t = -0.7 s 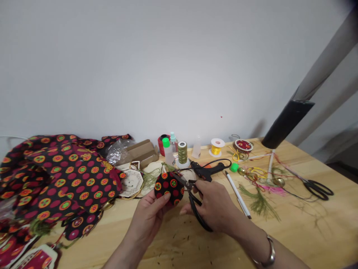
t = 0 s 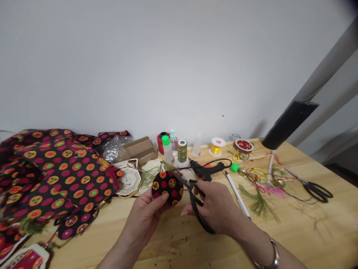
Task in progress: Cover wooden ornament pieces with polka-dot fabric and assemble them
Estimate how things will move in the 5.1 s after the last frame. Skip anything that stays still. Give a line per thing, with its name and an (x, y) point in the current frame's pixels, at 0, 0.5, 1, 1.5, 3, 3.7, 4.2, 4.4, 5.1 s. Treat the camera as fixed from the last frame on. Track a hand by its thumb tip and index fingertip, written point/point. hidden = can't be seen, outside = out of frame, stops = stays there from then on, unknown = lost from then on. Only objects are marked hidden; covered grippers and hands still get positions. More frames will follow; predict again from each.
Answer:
right hand: (182, 204)/(197, 199) (182, 205)/(194, 193) (178, 207)/(192, 196) (178, 207)/(192, 196) (176, 209)/(193, 203) (176, 210)/(195, 205) (178, 208)/(194, 206) (178, 207)/(196, 206) (180, 207)/(197, 202)

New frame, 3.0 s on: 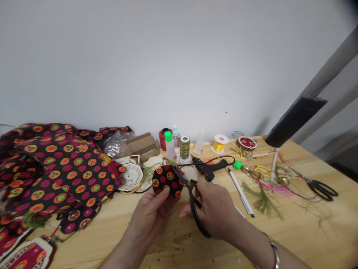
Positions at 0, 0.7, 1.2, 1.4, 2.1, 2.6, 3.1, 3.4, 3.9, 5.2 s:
large black scissors: (192, 195) (194, 194) (195, 194) (195, 193) (198, 195) (196, 194) (195, 194) (195, 193) (196, 193) (203, 187)
right hand: (179, 205)/(196, 199) (180, 206)/(198, 201) (181, 204)/(198, 202) (181, 203)/(199, 202) (184, 203)/(200, 198) (184, 203)/(198, 195) (183, 202)/(198, 195) (182, 203)/(197, 197) (183, 205)/(200, 201) (192, 192)/(204, 196)

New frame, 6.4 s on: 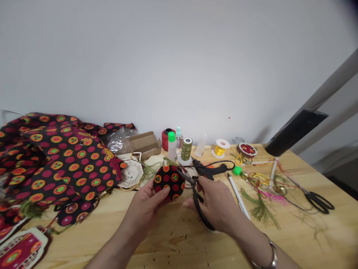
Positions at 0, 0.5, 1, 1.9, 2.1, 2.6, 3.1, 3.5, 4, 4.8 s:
round ornament piece covered in polka-dot fabric: (169, 183) (170, 183) (169, 183) (168, 183) (169, 182) (170, 184) (171, 185) (171, 185) (171, 185) (179, 198)
large black scissors: (196, 191) (195, 192) (196, 192) (198, 191) (200, 188) (198, 191) (198, 192) (199, 192) (200, 192) (209, 178)
left hand: (170, 187)/(171, 175) (171, 187)/(172, 176) (171, 187)/(171, 175) (170, 186)/(172, 174) (170, 187)/(171, 174) (172, 187)/(174, 176) (172, 189)/(174, 178) (173, 189)/(174, 176) (171, 188)/(173, 176) (179, 201)/(181, 184)
right hand: (186, 195)/(198, 191) (185, 197)/(200, 197) (185, 197)/(202, 200) (188, 194)/(203, 199) (190, 190)/(204, 195) (188, 197)/(201, 195) (187, 196)/(202, 196) (188, 196)/(205, 199) (190, 194)/(206, 198) (189, 193)/(200, 187)

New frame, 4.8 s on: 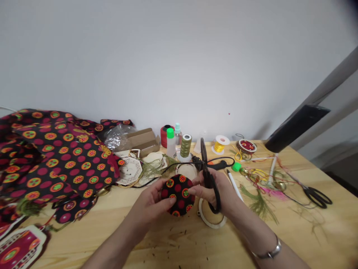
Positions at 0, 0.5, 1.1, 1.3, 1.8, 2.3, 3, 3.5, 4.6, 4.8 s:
round ornament piece covered in polka-dot fabric: (178, 195) (181, 190) (171, 180) (170, 178) (168, 176) (169, 177) (169, 177) (171, 181) stops
large black scissors: (208, 175) (211, 173) (212, 174) (203, 183) (196, 187) (196, 187) (197, 187) (204, 184) (200, 189) (200, 188)
left hand: (178, 197)/(179, 181) (182, 198)/(183, 181) (169, 185)/(171, 177) (168, 184)/(170, 175) (167, 182)/(170, 173) (168, 183)/(170, 174) (167, 183)/(170, 173) (170, 186)/(172, 176) stops
right hand: (188, 190)/(199, 184) (190, 183)/(202, 180) (199, 174)/(205, 182) (192, 188)/(202, 189) (186, 196)/(199, 192) (186, 195)/(201, 193) (187, 191)/(206, 195) (195, 186)/(208, 189) (189, 193)/(206, 195) (190, 192)/(207, 196)

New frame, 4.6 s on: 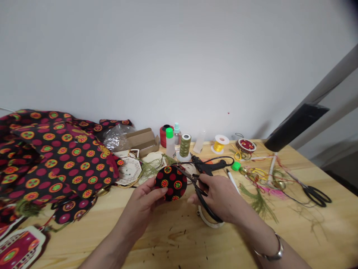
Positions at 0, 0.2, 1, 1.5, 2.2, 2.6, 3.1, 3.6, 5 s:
round ornament piece covered in polka-dot fabric: (171, 183) (171, 183) (168, 183) (167, 185) (178, 197) (181, 195) (180, 191) (185, 200) (177, 189)
large black scissors: (199, 188) (199, 188) (200, 188) (200, 189) (209, 172) (211, 172) (213, 169) (209, 172) (208, 171)
left hand: (170, 188)/(172, 177) (169, 187)/(172, 177) (166, 188)/(170, 177) (163, 188)/(167, 176) (174, 199)/(180, 182) (177, 195)/(180, 182) (179, 197)/(182, 182) (177, 194)/(183, 188) (174, 190)/(179, 184)
right hand: (189, 192)/(205, 195) (190, 192)/(207, 195) (191, 192)/(207, 196) (192, 193)/(207, 197) (189, 186)/(201, 184) (192, 184)/(202, 182) (193, 176)/(204, 178) (190, 186)/(200, 183) (189, 183)/(200, 181)

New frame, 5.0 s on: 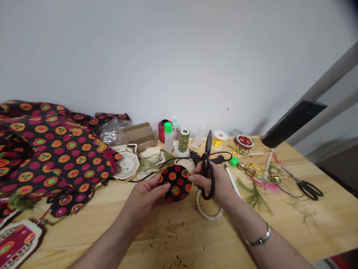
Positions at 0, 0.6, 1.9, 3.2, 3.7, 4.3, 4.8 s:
round ornament piece covered in polka-dot fabric: (175, 183) (164, 172) (166, 171) (160, 170) (160, 171) (171, 180) (173, 193)
large black scissors: (206, 165) (195, 181) (191, 182) (262, 200) (320, 196) (294, 199) (264, 202)
left hand: (172, 184)/(177, 179) (162, 174)/(166, 169) (163, 177)/(165, 168) (157, 175)/(158, 166) (157, 176)/(159, 166) (170, 184)/(173, 174) (171, 182)/(173, 175)
right hand: (187, 177)/(198, 175) (187, 193)/(197, 188) (179, 191)/(197, 188) (258, 202)/(264, 204) (317, 201)/(328, 210) (232, 182)/(228, 175) (175, 183)/(177, 187)

